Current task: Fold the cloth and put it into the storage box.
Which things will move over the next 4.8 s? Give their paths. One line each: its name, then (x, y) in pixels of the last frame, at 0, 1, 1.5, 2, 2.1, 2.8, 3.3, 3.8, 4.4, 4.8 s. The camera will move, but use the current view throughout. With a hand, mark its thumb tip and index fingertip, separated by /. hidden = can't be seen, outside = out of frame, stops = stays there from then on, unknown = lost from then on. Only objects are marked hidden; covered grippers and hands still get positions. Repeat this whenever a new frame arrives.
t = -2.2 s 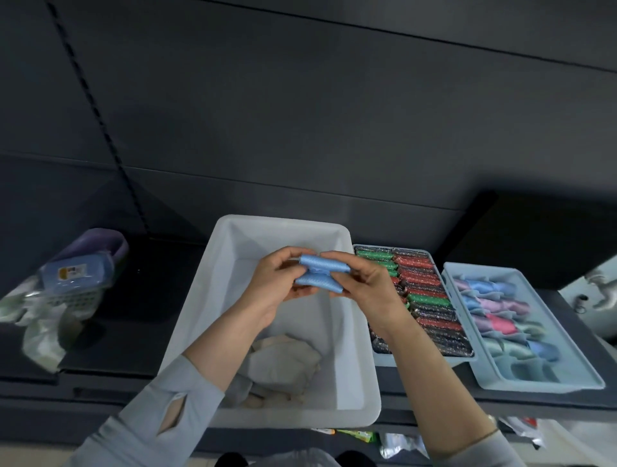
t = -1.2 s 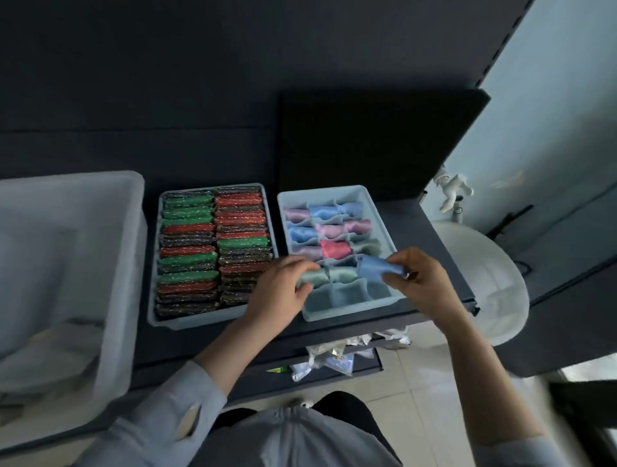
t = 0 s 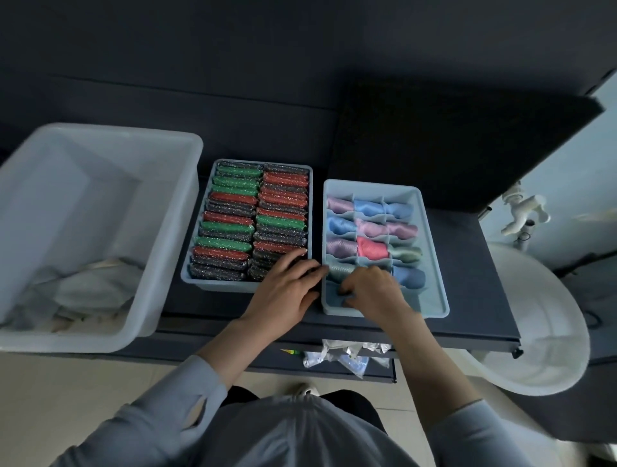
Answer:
blue cloth: (334, 293) (278, 300) stops
light grey cloth: (89, 289) (84, 290) (7, 243) outside outside outside outside outside outside (1, 153)
left hand: (315, 293)/(323, 266) (62, 292)/(84, 273) (7, 200)/(49, 213) outside/(12, 145) outside/(4, 141) outside outside outside outside/(16, 118) (14, 156)/(1, 144)
right hand: (342, 300)/(336, 286) (128, 298)/(112, 267) (44, 185)/(74, 203) (53, 108)/(49, 94) (59, 109)/(41, 91) outside/(6, 103) outside outside outside/(40, 164) (56, 155)/(13, 141)

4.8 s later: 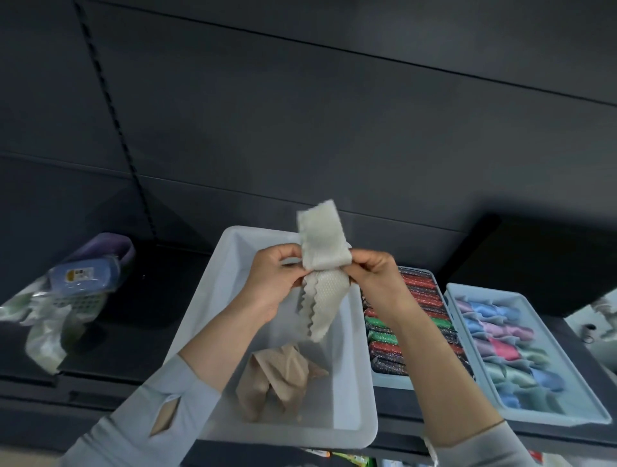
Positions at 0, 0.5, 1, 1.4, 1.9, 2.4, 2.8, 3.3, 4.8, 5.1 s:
light grey cloth: (324, 268) (323, 287) (328, 277) (320, 277) (322, 272) (324, 281) (324, 288) (334, 286) (534, 399) (527, 400)
left hand: (312, 267)/(318, 260) (313, 255)/(319, 237) (315, 240)/(331, 242) (308, 255)/(300, 235) (298, 273)/(311, 256) (316, 264)/(320, 256) (315, 258)/(324, 262) (316, 277)/(325, 266) (519, 398)/(501, 390) (519, 397)/(503, 394)
right hand: (338, 267)/(326, 258) (344, 265)/(328, 246) (354, 248)/(343, 242) (339, 264)/(337, 232) (342, 267)/(334, 256) (333, 263)/(327, 257) (347, 272)/(322, 269) (340, 282)/(334, 267) (533, 401)/(525, 382) (530, 403)/(528, 391)

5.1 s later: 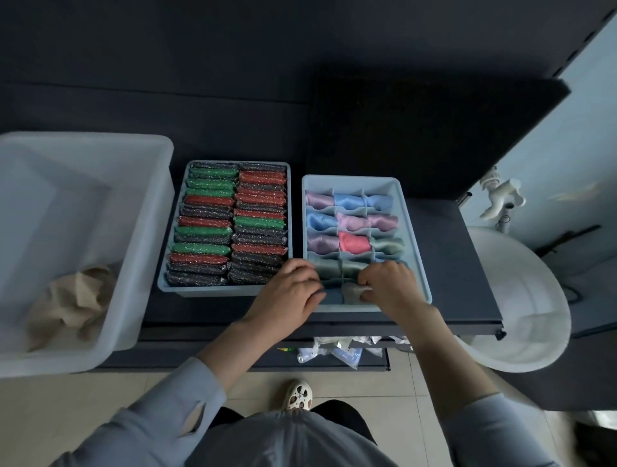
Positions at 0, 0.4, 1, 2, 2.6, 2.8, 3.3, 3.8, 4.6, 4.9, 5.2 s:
beige cloth: (73, 303) (73, 303) (70, 302) outside outside outside outside outside outside outside outside
left hand: (325, 293)/(322, 290) (263, 272)/(274, 257) (14, 283)/(23, 261) outside outside outside outside outside outside outside outside
right hand: (362, 294)/(365, 283) (325, 254)/(322, 264) (89, 276)/(106, 275) outside outside outside outside outside outside outside outside

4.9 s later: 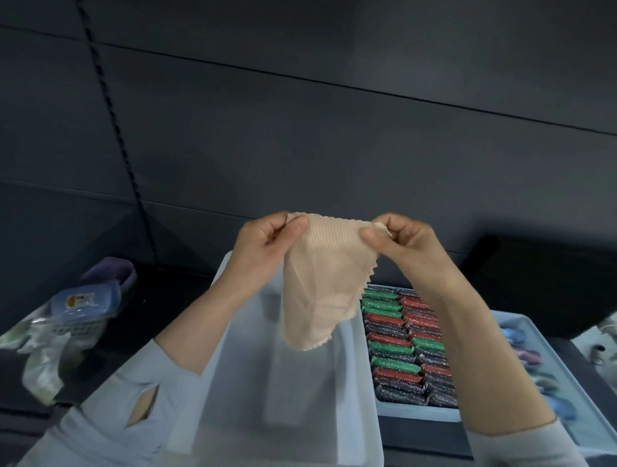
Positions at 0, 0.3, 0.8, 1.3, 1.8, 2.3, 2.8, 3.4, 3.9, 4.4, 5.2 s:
beige cloth: (326, 274) (325, 281) (327, 282) (337, 270) (337, 302) (348, 310) (331, 285) (342, 298) (338, 309) (390, 337) (567, 407)
left hand: (302, 219)/(307, 231) (325, 243)/(323, 231) (325, 227)/(303, 256) (337, 245)/(327, 259) (333, 270)/(337, 281) (320, 274)/(337, 274) (324, 272)/(322, 263) (314, 256)/(339, 276) (320, 281)/(333, 274) (389, 325)/(391, 314) (551, 412)/(547, 389)
right hand: (362, 234)/(363, 244) (363, 236)/(366, 239) (347, 225)/(358, 235) (350, 220)/(340, 227) (340, 287)/(332, 288) (356, 281)/(350, 288) (348, 276)/(341, 254) (341, 274)/(341, 278) (359, 298)/(346, 300) (403, 329)/(398, 310) (583, 416)/(572, 399)

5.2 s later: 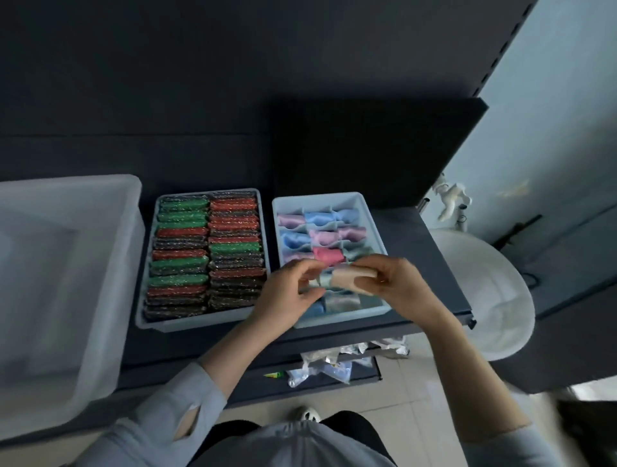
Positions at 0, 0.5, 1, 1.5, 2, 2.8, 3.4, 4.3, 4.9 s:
beige cloth: (351, 278) (369, 298) (367, 299) (364, 298) (372, 303) stops
left hand: (324, 289)/(325, 267) (332, 298)/(337, 290) (346, 302)/(353, 291) (340, 298)/(345, 290) (294, 211)/(302, 198) (294, 229)/(302, 215) (319, 223)/(317, 219) (319, 225)/(324, 227) (298, 231)/(305, 229)
right hand: (356, 285)/(350, 271) (375, 297)/(372, 287) (376, 287)/(369, 284) (361, 291)/(362, 289) (343, 212)/(333, 203) (350, 224)/(344, 214) (352, 232)/(346, 222) (351, 234)/(347, 235) (327, 229)/(322, 229)

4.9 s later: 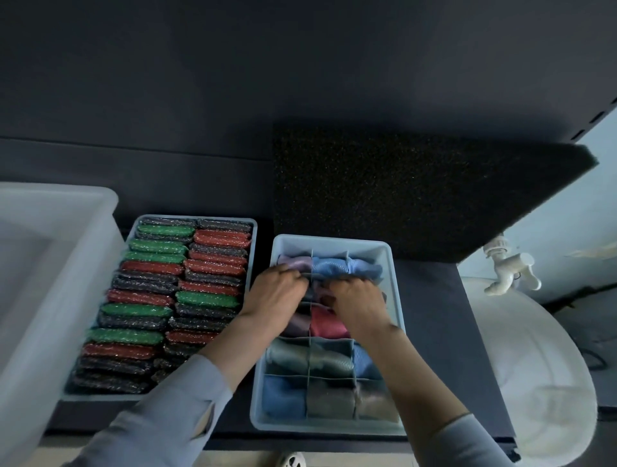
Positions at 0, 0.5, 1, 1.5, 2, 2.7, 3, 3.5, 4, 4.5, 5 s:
left hand: (295, 284)/(305, 281) (293, 291)/(305, 286) (286, 313)/(293, 317) (293, 316)/(298, 310) (319, 329)/(328, 318) (324, 366)/(332, 359) (329, 362)/(335, 354) (279, 370)/(287, 369) (268, 399)/(279, 406) (317, 399)/(327, 384) (163, 354)/(150, 307)
right hand: (334, 286)/(328, 283) (330, 300)/(323, 294) (312, 323)/(317, 316) (335, 344)/(324, 322) (379, 337)/(373, 325) (379, 372)/(369, 339) (382, 381)/(375, 368) (325, 360)/(328, 347) (325, 399)/(322, 387) (364, 388)/(374, 390) (178, 356)/(203, 307)

